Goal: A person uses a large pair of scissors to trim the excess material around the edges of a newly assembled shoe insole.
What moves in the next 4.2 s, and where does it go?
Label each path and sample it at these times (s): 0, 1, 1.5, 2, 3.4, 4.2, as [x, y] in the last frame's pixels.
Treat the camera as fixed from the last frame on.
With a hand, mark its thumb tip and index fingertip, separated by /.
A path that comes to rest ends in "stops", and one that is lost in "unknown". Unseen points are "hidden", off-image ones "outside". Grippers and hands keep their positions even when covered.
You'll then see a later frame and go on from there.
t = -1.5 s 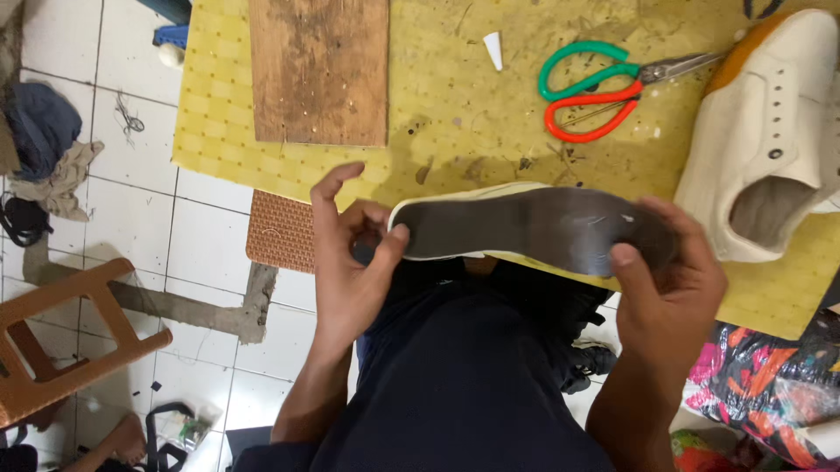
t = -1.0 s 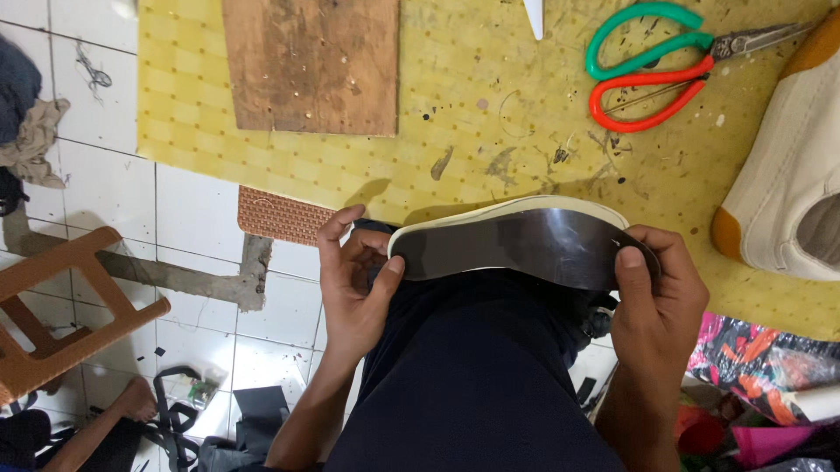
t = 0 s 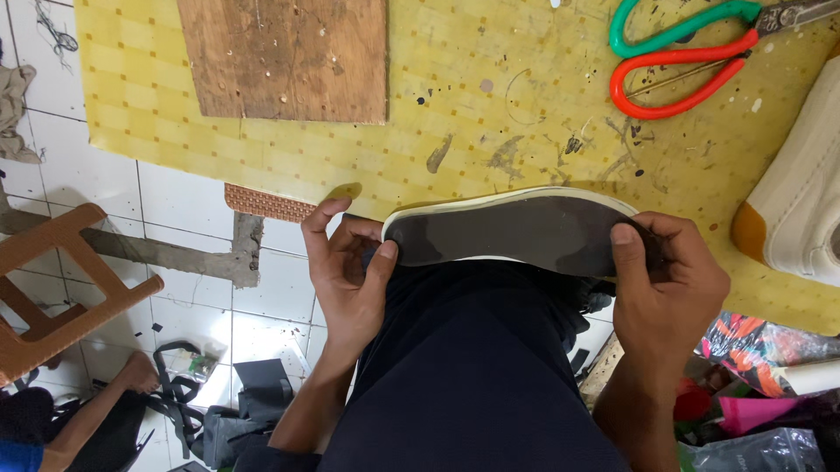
black and cream shoe insole: [520, 231] [516, 227] [528, 214] stops
left hand: [390, 248]/[349, 211] [389, 245]/[342, 212] [403, 221]/[356, 196] [400, 217]/[362, 193] [399, 214]/[369, 192] [402, 222]/[421, 213]
right hand: [626, 230]/[630, 231] [620, 220]/[626, 227] [642, 219]/[646, 221] [637, 212]/[647, 216] [638, 206]/[646, 213] [625, 221]/[644, 222]

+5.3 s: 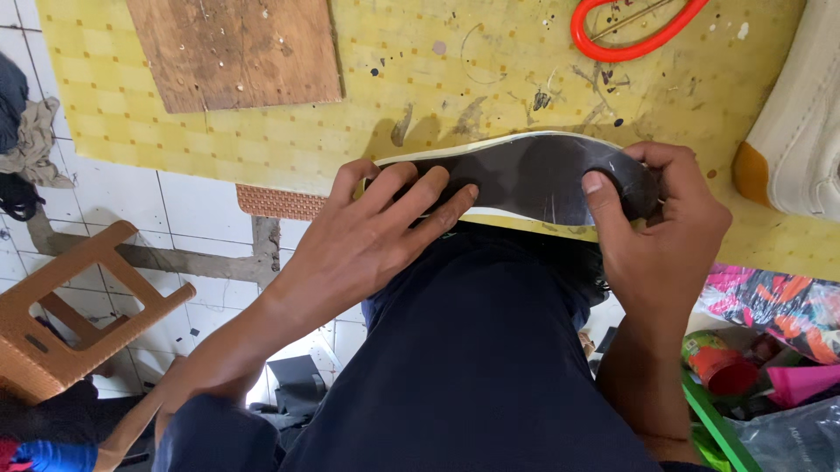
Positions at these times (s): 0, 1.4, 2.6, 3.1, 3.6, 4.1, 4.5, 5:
black and cream shoe insole: [514, 176] [517, 175] [521, 173] [526, 174] [537, 173] [539, 175] [537, 167] [534, 161]
left hand: [411, 205]/[470, 189] [422, 207]/[485, 188] [465, 197]/[519, 189] [470, 202]/[524, 199] [486, 209]/[533, 199] [488, 215]/[538, 200] [469, 210]/[538, 195] [468, 205]/[538, 187]
right hand: [594, 180]/[622, 174] [589, 180]/[619, 173] [624, 172]/[634, 179] [672, 172]/[651, 171] [674, 187]/[673, 169] [683, 194]/[681, 173] [666, 181]/[656, 198] [658, 170]/[655, 189]

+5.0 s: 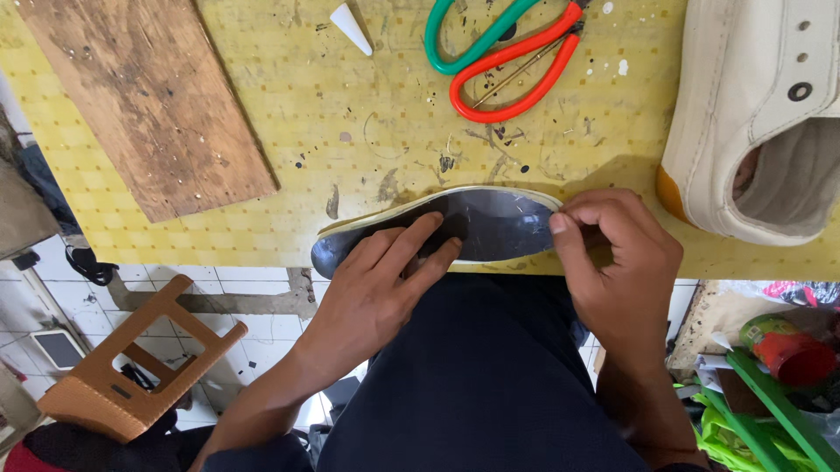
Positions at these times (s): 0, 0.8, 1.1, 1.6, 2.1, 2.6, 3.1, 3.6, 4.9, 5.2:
black and cream shoe insole: [446, 223] [450, 322] [426, 296] [382, 260] [377, 240] [367, 233] stops
left hand: [400, 268]/[456, 245] [352, 338]/[363, 317] [362, 321]/[357, 291] [312, 271]/[265, 238] [443, 306]/[391, 242] [437, 300]/[383, 231] [436, 302]/[385, 231] [410, 296]/[396, 248] [390, 275]/[382, 229] [389, 279]/[382, 230]
right hand: [560, 218]/[562, 236] [607, 339]/[606, 289] [498, 288]/[523, 247] [480, 230]/[494, 209] [485, 226]/[501, 197] [488, 222]/[500, 190] [467, 266]/[479, 220] [319, 348]/[333, 244] [338, 305]/[388, 200] [361, 293]/[417, 196]

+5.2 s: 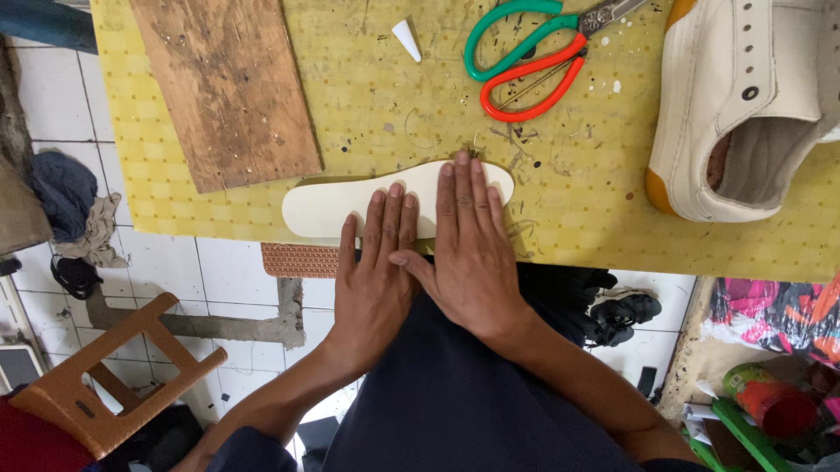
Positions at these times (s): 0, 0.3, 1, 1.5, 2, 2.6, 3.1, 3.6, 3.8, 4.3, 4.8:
black and cream shoe insole: [399, 203] [400, 204] [402, 203] [394, 198] [356, 201] [396, 208] [420, 206] [418, 206] [411, 210] [406, 218] [402, 216]
left hand: [412, 253]/[412, 204] [439, 255]/[412, 203] [448, 267]/[415, 204] [405, 256]/[395, 198] [325, 234]/[289, 177] [352, 257]/[322, 220] [361, 234]/[352, 224] [352, 234]/[341, 223] [316, 230]/[296, 192] [284, 244]/[256, 180] [335, 264]/[293, 207]
right hand: [388, 259]/[447, 173] [412, 253]/[471, 173] [442, 262]/[504, 182] [397, 269]/[442, 165] [385, 268]/[423, 165] [508, 229]/[466, 172] [411, 282]/[463, 175] [353, 287]/[373, 184] [340, 296]/[349, 187] [341, 262]/[328, 201] [377, 270]/[370, 197]

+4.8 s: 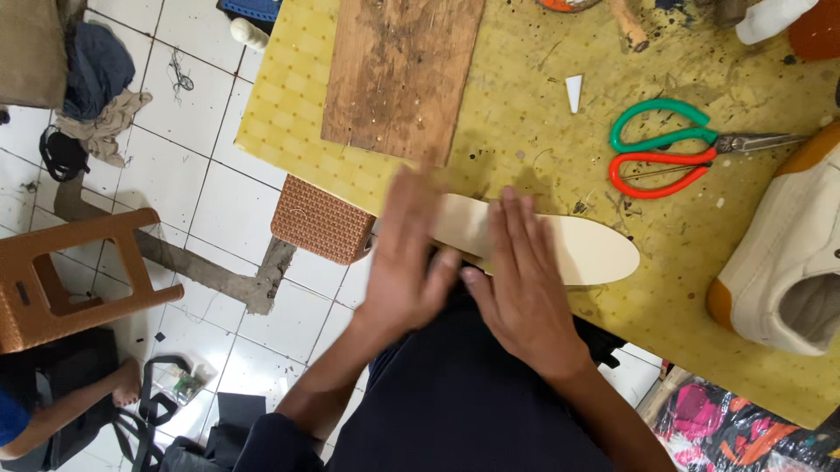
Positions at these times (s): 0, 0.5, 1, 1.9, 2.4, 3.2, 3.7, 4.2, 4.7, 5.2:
black and cream shoe insole: [528, 240] [535, 241] [537, 245] [564, 277] [591, 304] [500, 235] [473, 250] [503, 243] [533, 274] [546, 291]
left hand: [457, 259]/[440, 193] [548, 320]/[537, 217] [530, 301]/[553, 231] [528, 294]/[534, 302] [555, 294]/[561, 305] [541, 288]/[539, 253] [550, 295]/[542, 264] [516, 267]/[519, 244] [499, 244]/[506, 242] [505, 208]/[526, 237]
right hand: [467, 277]/[493, 211] [508, 302]/[553, 230] [559, 327]/[668, 269] [560, 331]/[557, 347] [614, 336]/[599, 346] [580, 344]/[599, 332] [579, 325]/[584, 322] [587, 319]/[586, 324] [578, 336]/[582, 345] [584, 343]/[588, 351]

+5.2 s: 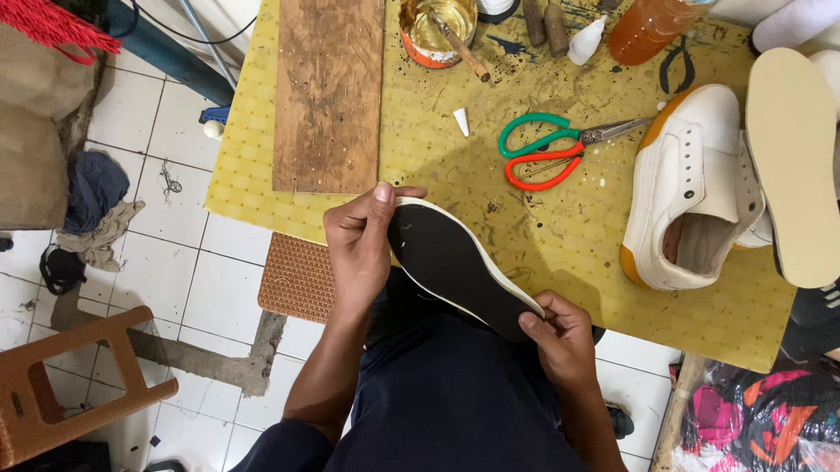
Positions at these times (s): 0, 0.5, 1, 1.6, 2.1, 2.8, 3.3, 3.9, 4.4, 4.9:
black and cream shoe insole: [462, 269] [446, 264] [447, 279] [446, 278] [470, 269] [471, 274] [483, 301] [482, 303] stops
scissors with green and red handles: [572, 140] [572, 140] [572, 142] [582, 187] [562, 280] [541, 280] [533, 334] [535, 327] stops
left hand: [388, 191]/[419, 217] [430, 229]/[429, 244] [453, 245]/[453, 249] [454, 236]/[457, 238] [482, 224]/[481, 222] [490, 249]/[485, 235] [515, 278]/[511, 242] [516, 287]/[514, 246] stops
right hand: [521, 320]/[528, 327] [531, 319]/[506, 303] [520, 170]/[523, 159] [574, 258]/[625, 191] [497, 331]/[528, 273] [519, 340]/[518, 258] [525, 387]/[511, 268] [525, 384]/[504, 292] [524, 379]/[502, 307] [520, 374]/[512, 327]

